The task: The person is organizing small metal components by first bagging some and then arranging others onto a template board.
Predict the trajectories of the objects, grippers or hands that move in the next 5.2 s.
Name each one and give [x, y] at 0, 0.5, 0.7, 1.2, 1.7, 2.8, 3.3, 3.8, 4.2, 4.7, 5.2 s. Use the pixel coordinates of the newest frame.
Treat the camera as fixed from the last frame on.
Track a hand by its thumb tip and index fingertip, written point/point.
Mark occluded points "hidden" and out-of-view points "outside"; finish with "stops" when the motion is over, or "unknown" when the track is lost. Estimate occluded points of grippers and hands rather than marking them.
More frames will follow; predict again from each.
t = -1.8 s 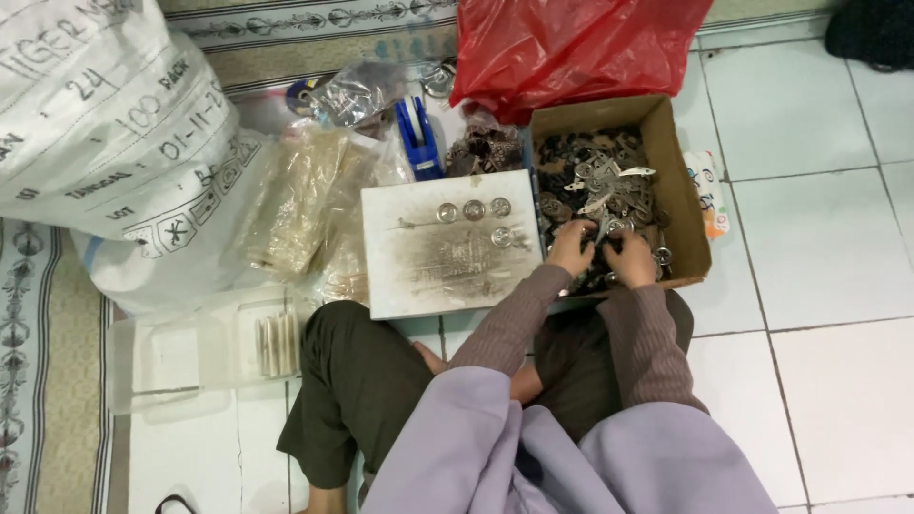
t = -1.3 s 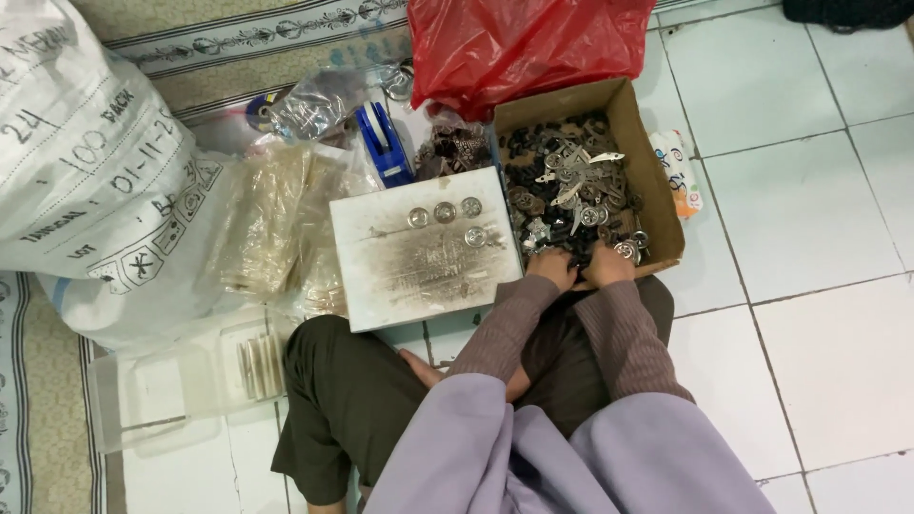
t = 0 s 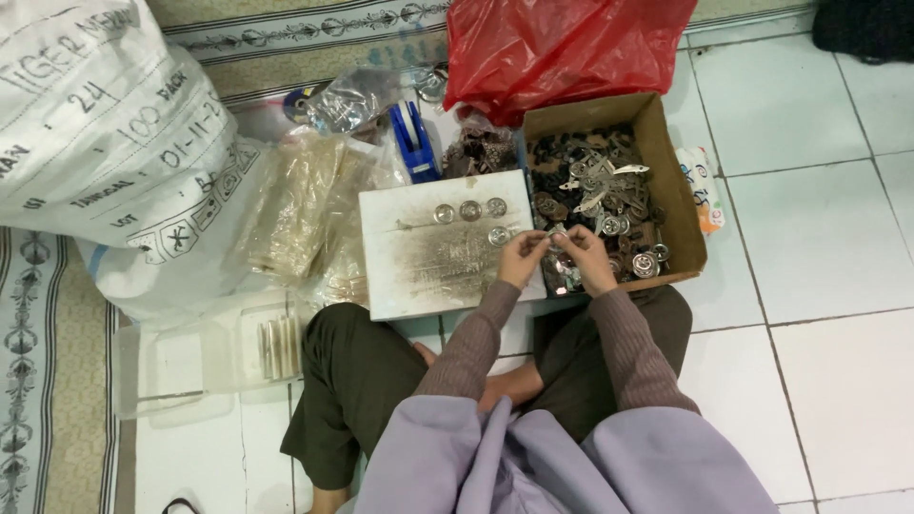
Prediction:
round silver metal disc: hidden [500, 241] [492, 240] [444, 248] [448, 244] stops
round silver metal disc: hidden hidden [518, 230] [505, 241] [477, 241] stops
left hand: [549, 240]/[546, 233] [496, 241]/[491, 237] [484, 239]/[481, 236] [439, 246]/[431, 248] [454, 252]/[436, 232] [456, 248]/[450, 236] [549, 232]/[547, 216] [598, 270]/[592, 260] [597, 269]/[590, 255] [597, 230]/[594, 223] [585, 231]/[582, 231]
right hand: [554, 235]/[560, 242] [503, 234]/[501, 239] [518, 222]/[514, 229] [501, 236]/[505, 243] [477, 248]/[481, 240] [472, 244]/[483, 231] [584, 258]/[596, 255] [618, 272]/[631, 258] [621, 272]/[630, 259] [603, 233]/[608, 228] [604, 236]/[604, 237]

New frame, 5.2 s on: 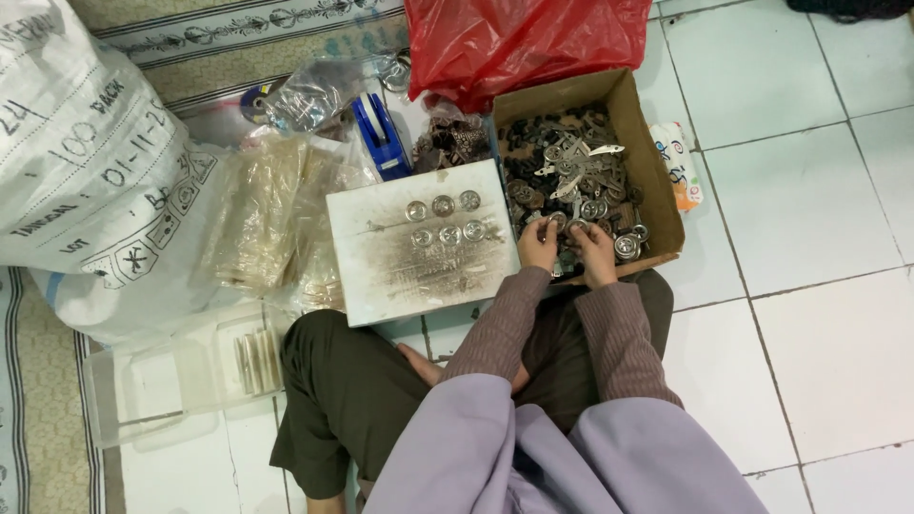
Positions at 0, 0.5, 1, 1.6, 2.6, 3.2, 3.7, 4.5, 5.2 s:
round silver metal disc: [554, 221] [558, 226] [561, 224] [476, 235] [452, 260] hidden hidden [448, 258] [448, 258]
round silver metal disc: [577, 227] [581, 227] [578, 226] [540, 236] [479, 257] [475, 255] stops
left hand: [552, 222]/[550, 221] [570, 228]/[558, 228] [566, 229]/[563, 223] [467, 238]/[462, 236] [455, 267]/[440, 251] [453, 274]/[448, 240] [460, 254]/[459, 231] [550, 255]/[545, 246] [542, 253]/[540, 241]
right hand: [572, 226]/[572, 226] [579, 228]/[580, 224] [579, 224]/[587, 221] [530, 242]/[538, 236] [474, 269]/[469, 249] [476, 260]/[460, 238] [495, 243]/[483, 228] [566, 264]/[569, 247] [566, 267]/[566, 249]

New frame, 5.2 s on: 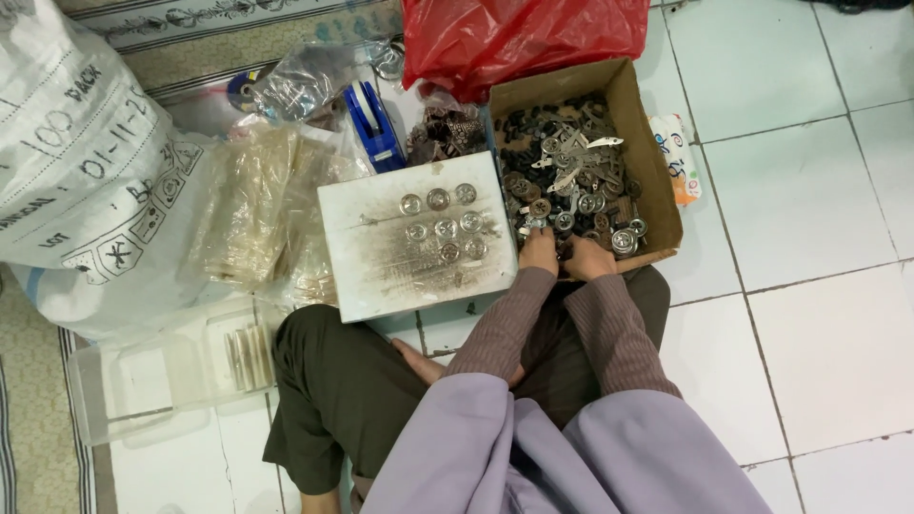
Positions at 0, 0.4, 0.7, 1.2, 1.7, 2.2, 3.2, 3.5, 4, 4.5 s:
round silver metal disc: hidden hidden hidden [567, 214] [552, 228] [519, 244] [416, 272] [409, 267] hidden hidden
left hand: [547, 248]/[545, 236] [554, 234]/[546, 223] [548, 222]/[545, 198] [555, 223]/[554, 208] [548, 238]/[549, 230] [520, 264]/[524, 233] [415, 277]/[408, 272] [414, 274]/[398, 257] [436, 281]/[424, 255] [431, 259]/[428, 238]
right hand: [571, 263]/[571, 244] [567, 258]/[571, 243] [567, 224]/[578, 210] [568, 215]/[575, 214] [556, 236]/[566, 223] [518, 274]/[529, 235] [447, 296]/[454, 262] [443, 298]/[447, 262] [445, 298]/[448, 264] [449, 271]/[454, 237]

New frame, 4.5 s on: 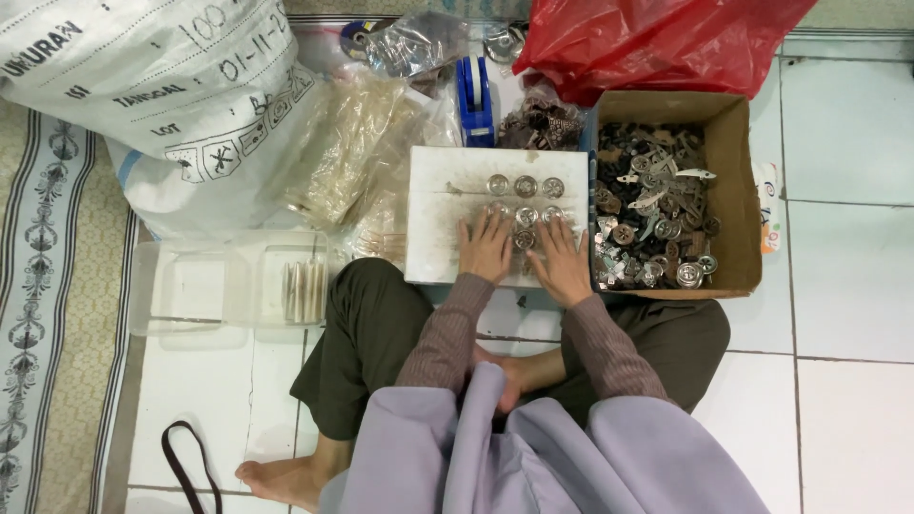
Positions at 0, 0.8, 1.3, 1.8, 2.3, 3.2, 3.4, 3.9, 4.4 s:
round silver metal disc: hidden hidden hidden hidden hidden [643, 229] [645, 229] [482, 222] [454, 222]
left hand: [511, 236]/[512, 215] [520, 239]/[524, 215] [577, 231]/[581, 202] [619, 249]/[627, 221] [622, 233]/[629, 219] [641, 236]/[642, 215] [644, 228]/[641, 218] [480, 221]/[477, 215] [464, 237]/[457, 226]
right hand: [526, 251]/[538, 220] [546, 245]/[545, 217] [594, 229]/[603, 204] [634, 237]/[643, 222] [638, 237]/[639, 226] [645, 234]/[650, 226] [648, 235]/[653, 226] [541, 245]/[547, 221] [510, 248]/[522, 220]

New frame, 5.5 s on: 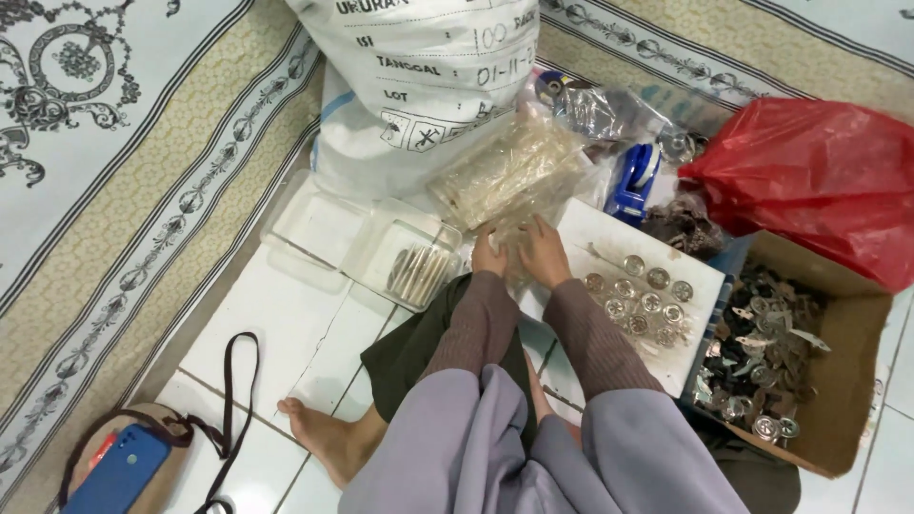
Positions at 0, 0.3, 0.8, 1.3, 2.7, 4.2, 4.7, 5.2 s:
round silver metal disc: [594, 283] [594, 283] [594, 283] hidden hidden [585, 272] [649, 282] [613, 280]
small clear plastic bag: hidden [517, 224] [522, 227] [566, 252] [632, 295] [553, 231] [609, 282] [604, 296]
left hand: [503, 243]/[493, 228] [513, 241]/[506, 222] [512, 242]/[509, 227] [557, 244]/[558, 228] [625, 286]/[620, 275] [553, 247]/[558, 235] [598, 280]/[600, 265] [602, 281]/[599, 279]
right hand: [519, 245]/[521, 227] [531, 221]/[536, 198] [529, 213]/[532, 203] [580, 237]/[583, 234] [674, 275]/[666, 252] [583, 281]/[600, 266] [653, 285]/[665, 282] [616, 280]/[628, 274]

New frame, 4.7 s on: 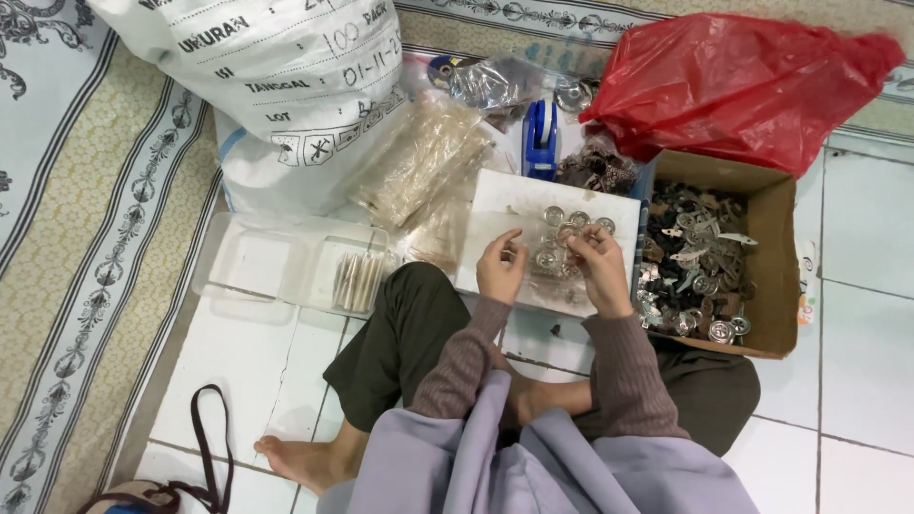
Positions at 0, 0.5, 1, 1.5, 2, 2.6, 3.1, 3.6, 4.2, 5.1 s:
round silver metal disc: [546, 258] [546, 258] [546, 258] [543, 259] [575, 241] [568, 219] hidden hidden hidden hidden
round silver metal disc: [568, 236] [537, 243] hidden hidden hidden hidden hidden hidden hidden hidden
small clear plastic bag: [531, 246] [530, 260] [462, 217] [537, 221] [555, 242] [551, 246] [467, 210] [543, 242] [556, 252] [544, 238]
left hand: [521, 247]/[520, 232] [524, 247]/[521, 245] [463, 211]/[458, 211] [536, 215]/[531, 212] [552, 229]/[548, 225] [535, 225]/[530, 222] [464, 187]/[457, 186] [541, 220]/[538, 215] [555, 231]/[550, 227] [538, 213]/[532, 211]
right hand: [570, 237]/[581, 231] [537, 242]/[547, 233] [550, 250]/[555, 244] [538, 266]/[555, 256] [570, 240]/[578, 241] [569, 210]/[570, 209] [539, 242]/[557, 232] [548, 238]/[556, 235] [565, 221]/[574, 219] [558, 272]/[568, 270]

